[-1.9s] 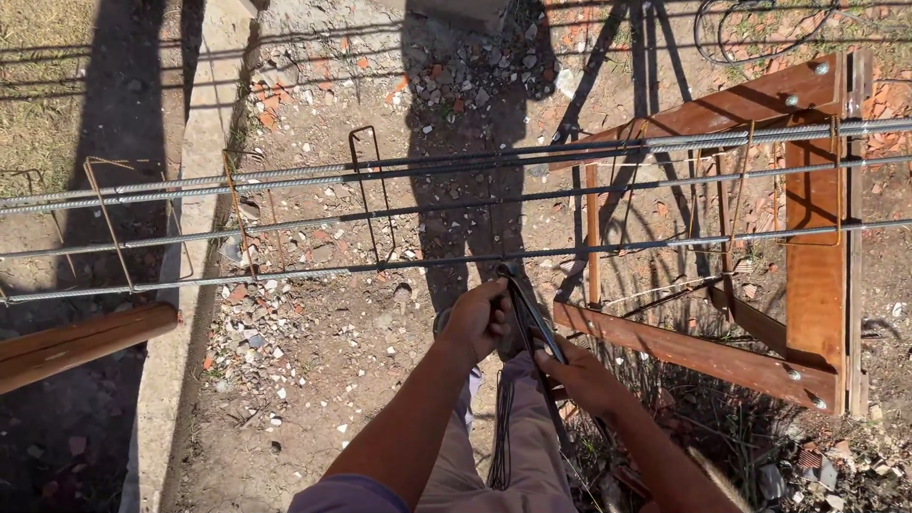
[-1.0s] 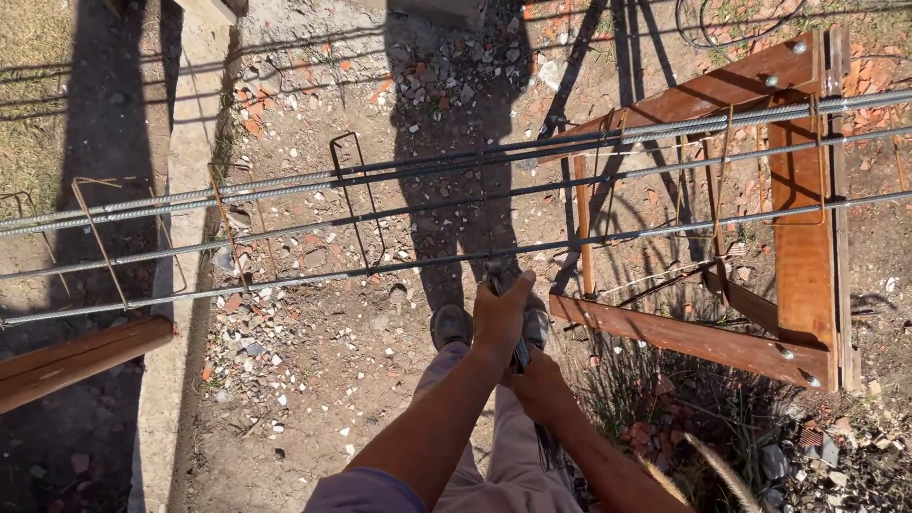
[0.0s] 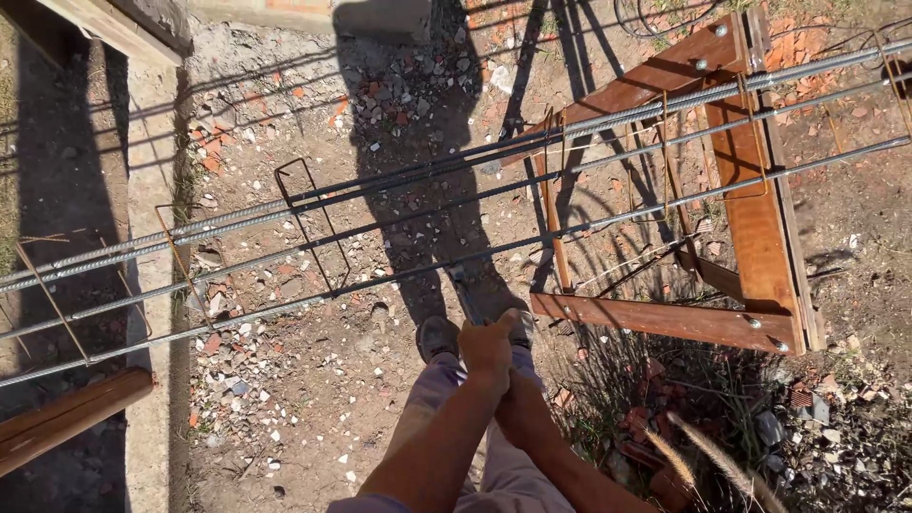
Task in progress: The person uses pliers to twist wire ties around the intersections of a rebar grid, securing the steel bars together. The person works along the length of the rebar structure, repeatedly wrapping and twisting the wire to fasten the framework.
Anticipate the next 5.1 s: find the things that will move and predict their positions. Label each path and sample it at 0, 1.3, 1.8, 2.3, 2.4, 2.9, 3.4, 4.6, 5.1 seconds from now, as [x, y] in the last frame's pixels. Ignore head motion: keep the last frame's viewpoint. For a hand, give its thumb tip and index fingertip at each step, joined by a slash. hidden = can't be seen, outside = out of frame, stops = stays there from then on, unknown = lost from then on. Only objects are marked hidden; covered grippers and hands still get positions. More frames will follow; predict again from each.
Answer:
long steel tying pliers: [480, 325] [494, 354] [506, 367] [563, 378] [596, 360] [698, 293] [841, 113] [823, 110] [823, 110]
bundle of dark tie wires: hidden hidden [531, 425] [582, 469] [576, 464] [631, 410] [641, 328] [640, 378] hidden
short piece of tie wire: hidden hidden hidden hidden hidden hidden hidden [631, 282] [591, 287]
left hand: [514, 313]/[477, 322] [512, 334]/[507, 343] [513, 329]/[522, 342] [590, 374]/[569, 387] [614, 371]/[590, 387] [686, 307]/[686, 345] [630, 291]/[653, 324] [632, 330]/[640, 366] [596, 333]/[601, 371]
right hand: [495, 397]/[495, 396] [493, 414]/[512, 420] [511, 416]/[520, 407] [573, 420]/[581, 428] [607, 415]/[593, 421] [721, 348]/[697, 323] [853, 172]/[869, 137] [633, 266]/[635, 275] [601, 264]/[605, 272]

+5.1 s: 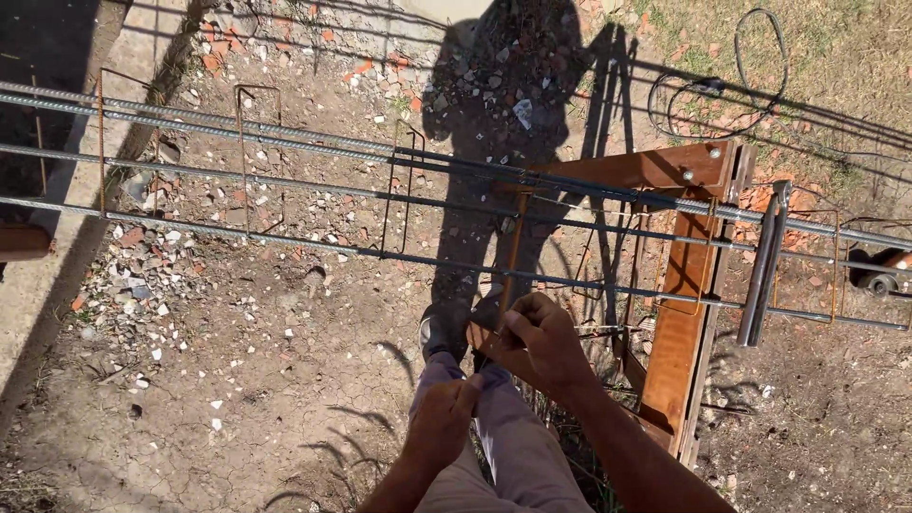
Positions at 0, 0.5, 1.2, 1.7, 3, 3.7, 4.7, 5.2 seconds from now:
short piece of tie wire: [492, 331] [503, 250] [504, 254] [501, 258] [506, 261] stops
left hand: [477, 376]/[465, 414] [437, 359]/[440, 382] [472, 309]/[476, 291] [495, 291]/[496, 269] [504, 273]/[505, 274] [503, 276]/[502, 275] stops
right hand: [510, 313]/[510, 322] [501, 257]/[507, 255] [510, 261]/[508, 261] [505, 263]/[511, 258] [512, 248]/[519, 242] [512, 281]/[515, 265] [509, 290]/[512, 287] [513, 247]/[510, 245]

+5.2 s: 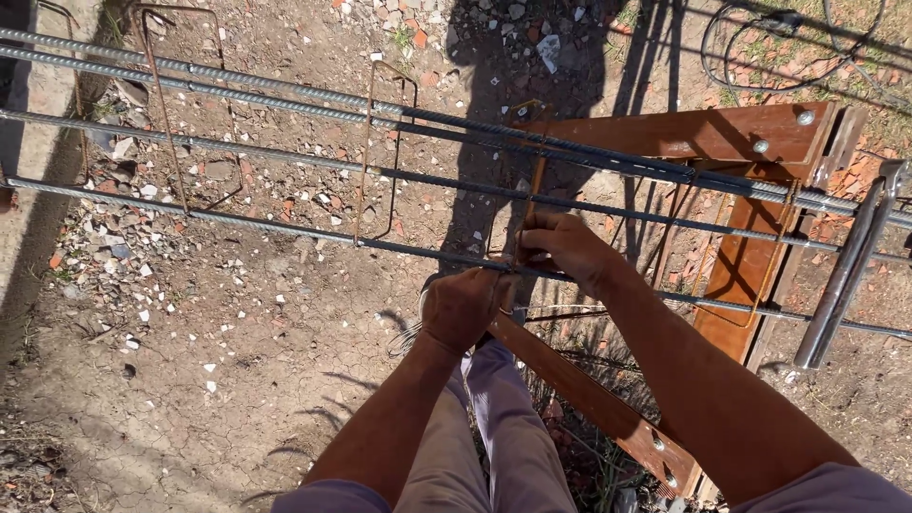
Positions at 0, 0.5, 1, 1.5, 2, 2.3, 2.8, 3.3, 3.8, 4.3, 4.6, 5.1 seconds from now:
long steel tying pliers: [851, 265] [851, 265] [851, 265] [851, 265] [851, 265] [851, 265] [851, 265] [851, 265] [854, 268] [779, 400] [540, 454] [536, 427]
bundle of dark tie wires: hidden hidden hidden hidden hidden hidden [505, 393] [504, 392] [474, 383] [481, 389] stops
short piece of tie wire: [513, 266] [513, 269] [504, 267] [498, 281] [509, 275] [517, 271] [517, 274] [518, 275] [518, 275] hidden hidden hidden
left hand: [511, 278]/[498, 276] [507, 275]/[494, 282] [506, 278]/[494, 289] [523, 300]/[497, 282] [536, 306]/[520, 299] [530, 297]/[519, 285] [507, 306]/[517, 288] [509, 304]/[513, 284] [512, 307]/[518, 284] [510, 306]/[514, 308] [506, 312]/[513, 303] [499, 315]/[514, 315]
right hand: [520, 240]/[517, 237] [523, 273]/[521, 279] [501, 275]/[509, 269] [504, 272]/[512, 273] [513, 268]/[517, 274] [511, 277]/[515, 276] [519, 278]/[517, 272] [665, 265]/[684, 234] [835, 299]/[856, 311] [761, 443]/[740, 429] [538, 482]/[526, 497] [536, 465]/[523, 423]

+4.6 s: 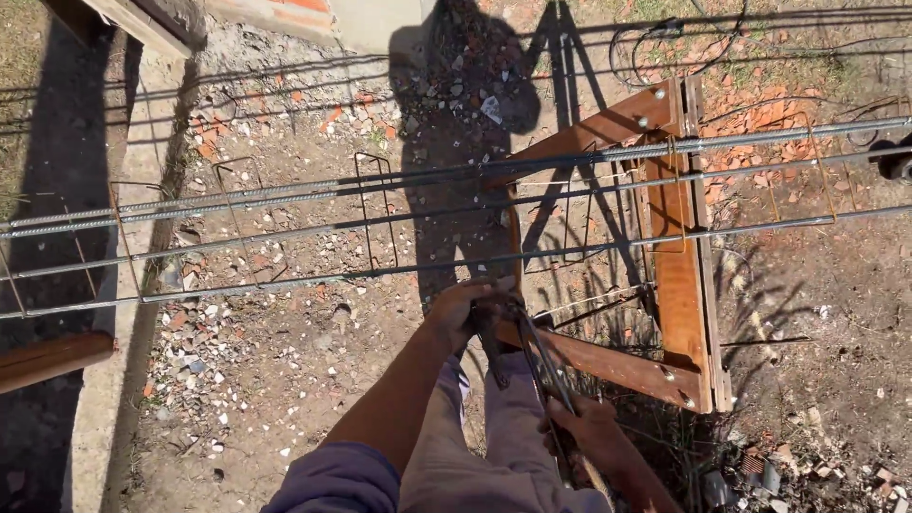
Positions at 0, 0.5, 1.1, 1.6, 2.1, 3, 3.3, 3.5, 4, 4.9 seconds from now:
long steel tying pliers: [549, 382] [533, 356] [522, 339] [512, 339] [511, 361] [503, 340] [502, 339] [506, 339] [488, 355] [490, 357]
bundle of dark tie wires: [490, 349] [494, 350] [490, 351] [520, 347] [525, 360] [524, 324] [529, 328] [535, 340] [485, 365] hidden
left hand: [493, 288]/[496, 280] [489, 292]/[499, 287] [485, 290]/[492, 288] [531, 299]/[472, 299] [518, 298]/[519, 308] [480, 227]/[496, 253] [484, 228]/[495, 251] [536, 295]/[503, 303] [511, 315]/[498, 325] [499, 336]/[498, 332]
right hand: [551, 401]/[548, 418] [536, 376]/[524, 357] [530, 368]/[524, 354] [512, 369]/[516, 374] [514, 415]/[498, 403] [479, 409]/[505, 423] [483, 404]/[498, 405] [493, 408]/[502, 409] [468, 404]/[471, 414] [465, 408]/[457, 415]

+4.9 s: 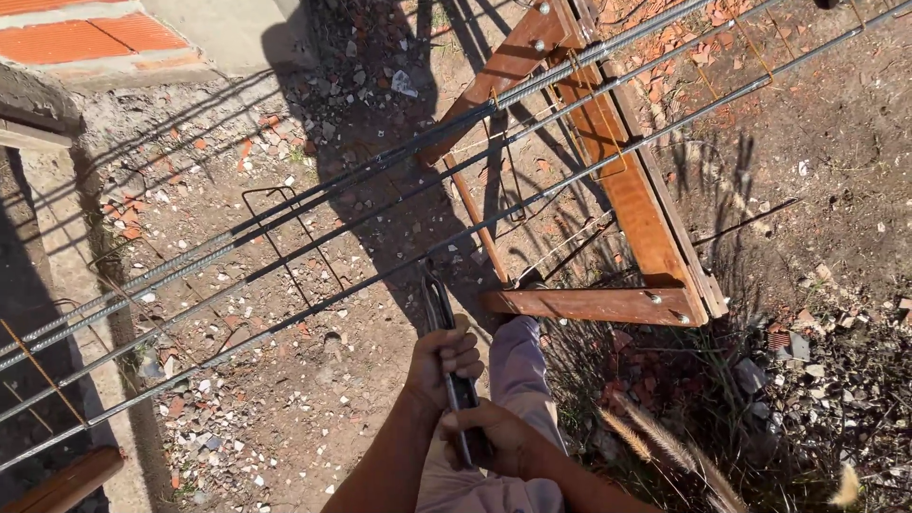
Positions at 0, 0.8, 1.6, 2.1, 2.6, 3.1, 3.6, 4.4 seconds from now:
long steel tying pliers: [453, 363] [555, 343] [701, 58] [705, 69] stops
bundle of dark tie wires: hidden [535, 365] [584, 277] [656, 213] [618, 240] [661, 218] [742, 189] [632, 362]
short piece of tie wire: hidden hidden hidden hidden hidden [671, 188] [751, 133] [647, 174]
left hand: [459, 336]/[458, 331] [553, 328]/[559, 331] [570, 244]/[595, 256] [660, 217]/[666, 242] [615, 272]/[610, 229] [682, 282]/[684, 273] [673, 182]/[692, 210] [641, 276]/[644, 294]
right hand: [446, 424]/[443, 431] [563, 409]/[563, 371] [721, 114]/[730, 103] [645, 181]/[632, 195] [672, 187]/[669, 200] [689, 169]/[684, 174] [798, 123]/[779, 130] [650, 161]/[638, 170]

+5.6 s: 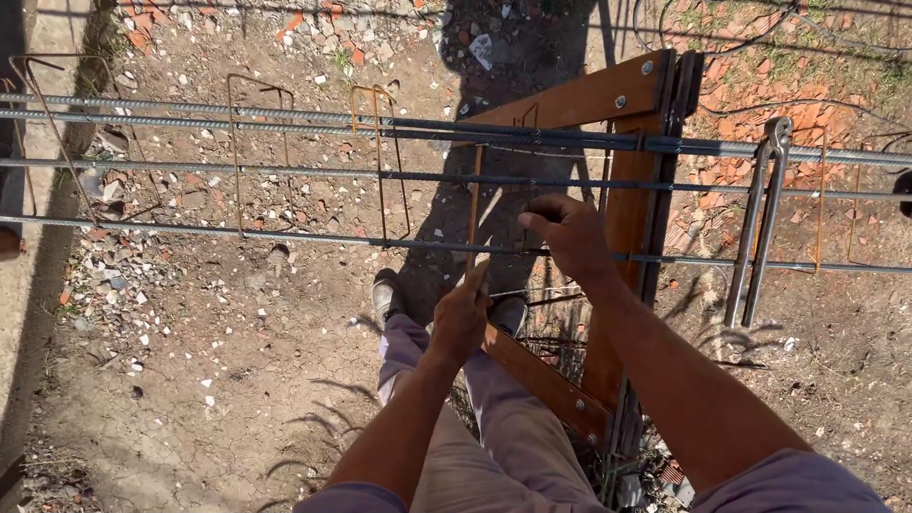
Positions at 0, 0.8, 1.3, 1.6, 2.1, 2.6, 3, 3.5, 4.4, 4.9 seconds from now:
left hand: [482, 286]/[485, 262] [522, 262]/[526, 246] [525, 259]/[525, 246] [523, 260]/[521, 249] [520, 260]/[518, 250] [530, 260]/[519, 252] [528, 257]/[514, 255] [526, 258]/[516, 250] [526, 258]/[519, 249] [524, 261]/[517, 261]
right hand: [521, 216]/[524, 207] [526, 230]/[528, 217] [529, 226]/[534, 209] [541, 227]/[533, 225] [526, 269]/[529, 252] [532, 267]/[535, 246] [535, 267]/[528, 262] [520, 206]/[531, 224] [535, 238]/[536, 251] [517, 257]/[526, 252]

